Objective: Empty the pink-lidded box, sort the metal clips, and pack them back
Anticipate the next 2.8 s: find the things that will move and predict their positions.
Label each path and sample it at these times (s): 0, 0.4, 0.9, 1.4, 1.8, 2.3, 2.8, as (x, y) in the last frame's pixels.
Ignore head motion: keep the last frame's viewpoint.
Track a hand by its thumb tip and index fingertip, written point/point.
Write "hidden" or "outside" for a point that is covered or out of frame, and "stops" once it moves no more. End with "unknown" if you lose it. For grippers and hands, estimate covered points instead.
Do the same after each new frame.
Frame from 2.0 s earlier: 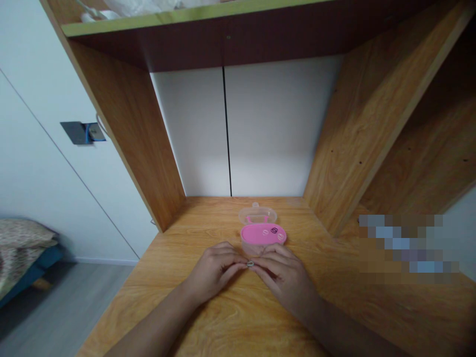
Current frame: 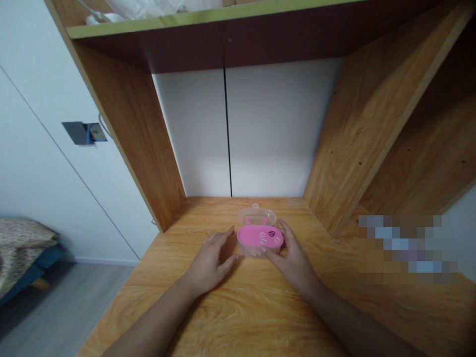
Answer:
clear and pink plastic box: (260, 238) (254, 244) (253, 245) (253, 245) (250, 247) stops
left hand: (238, 256)/(237, 230) (235, 257)/(231, 226) (238, 259)/(232, 223) (240, 258)/(241, 232) (249, 263)/(241, 234) (246, 263)/(240, 235) (245, 261)/(240, 235)
right hand: (265, 246)/(276, 218) (258, 256)/(284, 216) (261, 254)/(267, 230) (264, 254)/(256, 235) (257, 264)/(254, 239) (257, 261)/(255, 244) (256, 260)/(256, 243)

